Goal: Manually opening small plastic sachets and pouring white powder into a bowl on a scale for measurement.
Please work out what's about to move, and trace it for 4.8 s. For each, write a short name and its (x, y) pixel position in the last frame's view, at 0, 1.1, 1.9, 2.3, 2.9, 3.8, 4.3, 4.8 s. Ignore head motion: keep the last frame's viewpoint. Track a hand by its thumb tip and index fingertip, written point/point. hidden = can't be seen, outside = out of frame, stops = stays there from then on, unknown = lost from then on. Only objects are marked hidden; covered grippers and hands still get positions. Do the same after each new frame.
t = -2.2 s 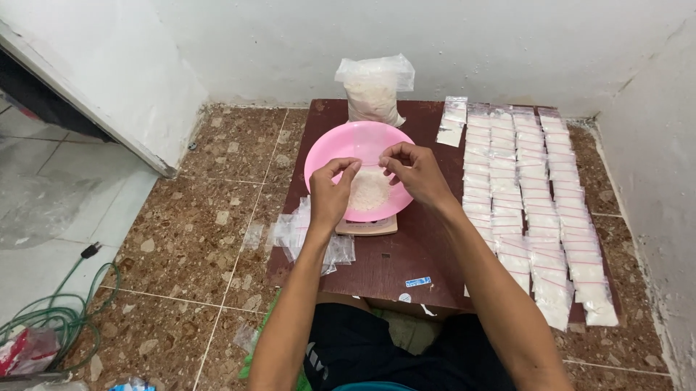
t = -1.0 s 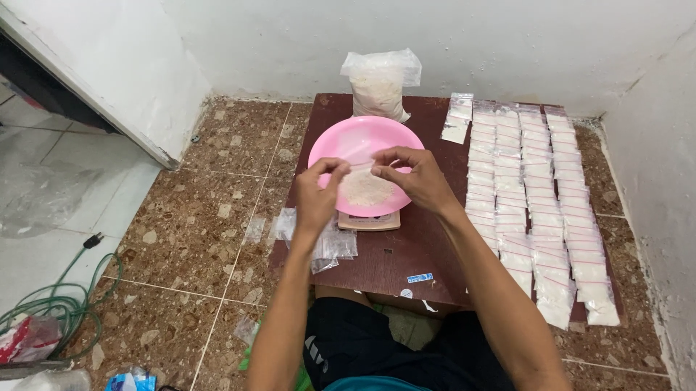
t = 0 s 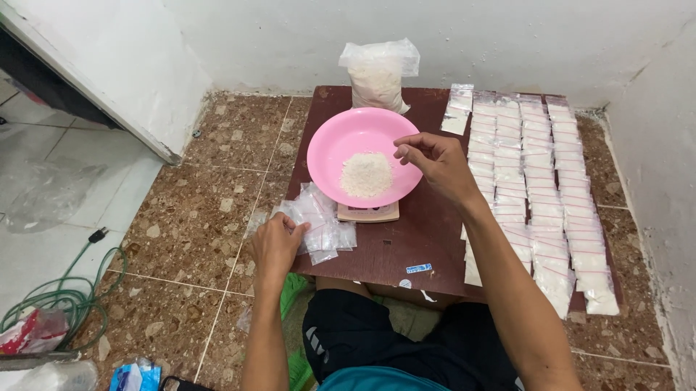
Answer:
small clear zip sachet: (454, 121) hidden (465, 117) (470, 117) (468, 117) (453, 111) (397, 132) (379, 126)
left hand: (307, 229)/(294, 235) (482, 122)/(481, 119) (449, 107)/(448, 113) (466, 117)/(455, 114) (457, 113)/(456, 114) (443, 108)/(443, 113) (389, 122)/(390, 127) (376, 145)/(383, 130)
right hand: (399, 150)/(394, 143) (522, 143)/(518, 141) (498, 120)/(493, 116) (496, 124)/(490, 120) (492, 125)/(487, 122) (489, 96)/(482, 96) (412, 118)/(406, 118) (397, 115)/(395, 113)

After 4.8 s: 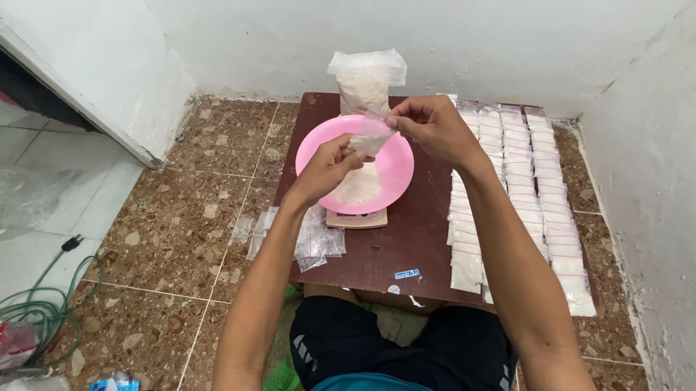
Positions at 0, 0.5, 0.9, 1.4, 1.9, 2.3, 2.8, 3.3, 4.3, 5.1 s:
small clear zip sachet: (370, 135) (364, 146) (359, 149) (358, 158) (356, 160) (357, 158) (362, 158) (367, 158) (359, 145) (361, 152)
left hand: (366, 153)/(373, 139) (361, 148)/(359, 147) (352, 150)/(336, 134) (358, 151)/(359, 153) (351, 152)/(353, 152) (353, 149)/(355, 153) (355, 149)/(358, 160) (368, 155)/(364, 165) (376, 152)/(355, 121) (377, 151)/(366, 132)
right hand: (387, 124)/(385, 122) (382, 138)/(378, 138) (371, 152)/(373, 149) (358, 159)/(364, 157) (360, 156)/(365, 156) (359, 149)/(356, 146) (363, 147)/(361, 147) (373, 134)/(372, 139) (366, 136)/(366, 133) (368, 141)/(368, 138)

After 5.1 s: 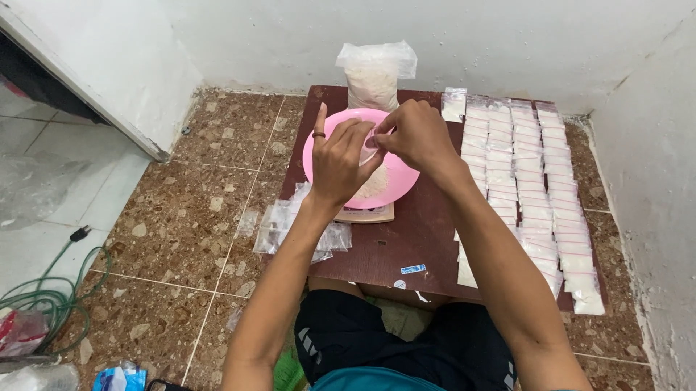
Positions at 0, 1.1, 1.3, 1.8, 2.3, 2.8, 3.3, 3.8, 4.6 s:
small clear zip sachet: (369, 146) (361, 138) (361, 139) (354, 146) (354, 149) (355, 148) (356, 147) (362, 146) (367, 138)
left hand: (384, 145)/(374, 126) (377, 146)/(366, 123) (376, 153)/(362, 127) (361, 155)/(357, 137) (359, 158)/(350, 119) (359, 145)/(343, 107) (355, 133)/(343, 99) (359, 128)/(356, 99) (366, 130)/(370, 110)
right hand: (375, 134)/(375, 132) (377, 132)/(376, 128) (382, 133)/(382, 129) (373, 161)/(362, 118) (370, 162)/(368, 139) (355, 163)/(358, 146) (342, 160)/(351, 142) (357, 163)/(360, 132) (357, 147)/(356, 139)

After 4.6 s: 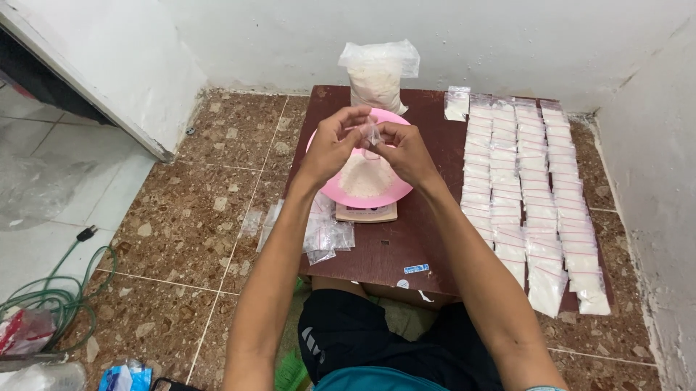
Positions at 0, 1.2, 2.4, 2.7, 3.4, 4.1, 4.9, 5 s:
left hand: (368, 129)/(373, 108) (353, 119)/(357, 116) (357, 127)/(359, 122) (356, 126)/(358, 122) (345, 116)/(336, 106) (363, 155)/(350, 123) (369, 146)/(370, 144) (368, 146)/(367, 144)
right hand: (360, 145)/(359, 137) (384, 155)/(382, 120) (383, 166)/(382, 124) (384, 159)/(386, 125) (388, 140)/(389, 137) stops

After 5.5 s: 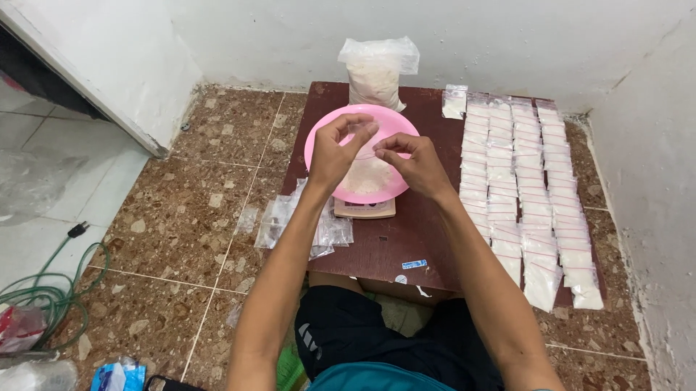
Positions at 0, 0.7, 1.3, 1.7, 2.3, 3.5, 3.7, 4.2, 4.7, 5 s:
small clear zip sachet: (367, 144) (376, 130) (377, 131) (379, 129) (378, 130) (303, 213) (303, 213) hidden hidden hidden
left hand: (378, 129)/(374, 115) (377, 148)/(376, 142) (375, 146)/(374, 145) (379, 147)/(376, 145) (378, 147)/(373, 147) (306, 225)/(299, 236) (307, 227)/(293, 234) (308, 225)/(304, 223) (390, 234)/(393, 232) (439, 204)/(445, 203)
right hand: (376, 154)/(373, 148) (387, 140)/(387, 137) (381, 148)/(382, 142) (383, 147)/(381, 144) (382, 148)/(389, 145) (414, 224)/(409, 222) (415, 225)/(409, 225) (412, 229)/(406, 229) (415, 230)/(409, 230) (444, 222)/(438, 219)

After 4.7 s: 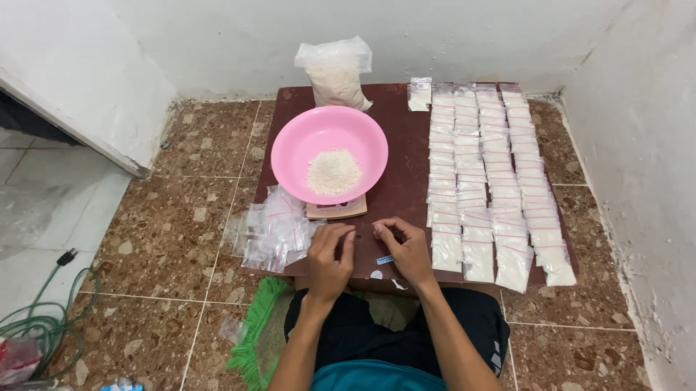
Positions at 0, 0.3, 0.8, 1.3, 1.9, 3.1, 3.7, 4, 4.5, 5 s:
small zip sachet of white powder: (420, 97) (420, 97) (420, 97) (420, 97) (420, 97) (418, 100) (414, 93) (419, 89) (419, 118) (402, 148)
left hand: (353, 232)/(355, 230) (396, 198)/(403, 197) (416, 148)/(422, 146) (418, 137)/(425, 135) (417, 137)/(424, 135) (422, 135)/(428, 133) (419, 135)/(425, 133) (418, 138)/(425, 136) (430, 160)/(438, 159) (379, 156)/(386, 152)
right hand: (378, 226)/(372, 226) (405, 215)/(400, 213) (413, 214)/(408, 209) (438, 206)/(431, 204) (434, 81)/(434, 77) (422, 98)/(423, 84) (418, 86)/(418, 82) (428, 79)/(424, 79) (433, 109)/(428, 107) (410, 137)/(404, 137)

